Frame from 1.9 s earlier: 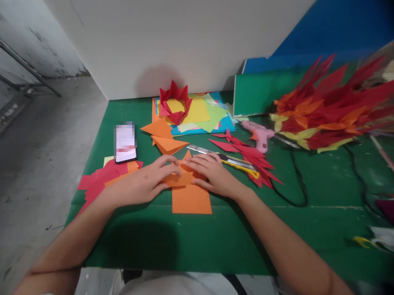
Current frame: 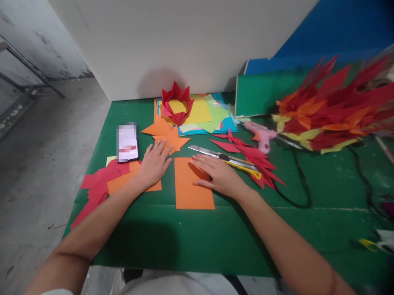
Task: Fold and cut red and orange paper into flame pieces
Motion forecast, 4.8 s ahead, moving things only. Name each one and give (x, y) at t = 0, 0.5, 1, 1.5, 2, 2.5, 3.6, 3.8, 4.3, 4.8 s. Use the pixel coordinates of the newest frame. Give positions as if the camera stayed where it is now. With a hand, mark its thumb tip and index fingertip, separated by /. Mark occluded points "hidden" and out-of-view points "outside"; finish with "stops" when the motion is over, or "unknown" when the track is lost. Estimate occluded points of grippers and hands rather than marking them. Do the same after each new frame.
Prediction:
square orange paper sheet: (193, 184) (193, 182) (193, 184) (189, 184) (193, 188) (196, 191) (206, 180) stops
left hand: (169, 157)/(171, 147) (185, 174)/(184, 154) (186, 176)/(187, 155) (182, 165)/(181, 151) (187, 171)/(188, 163) (185, 168)/(181, 158) (188, 180)/(188, 175) (189, 183)/(190, 175) (188, 180)/(188, 176) (186, 179)/(187, 177)
right hand: (194, 182)/(189, 162) (194, 176)/(192, 159) (196, 174)/(192, 156) (205, 164)/(205, 150) (206, 165)/(203, 151) (210, 168)/(205, 159) (208, 165)/(206, 164) (211, 162)/(210, 162) (207, 170)/(197, 170) (198, 182)/(192, 181)

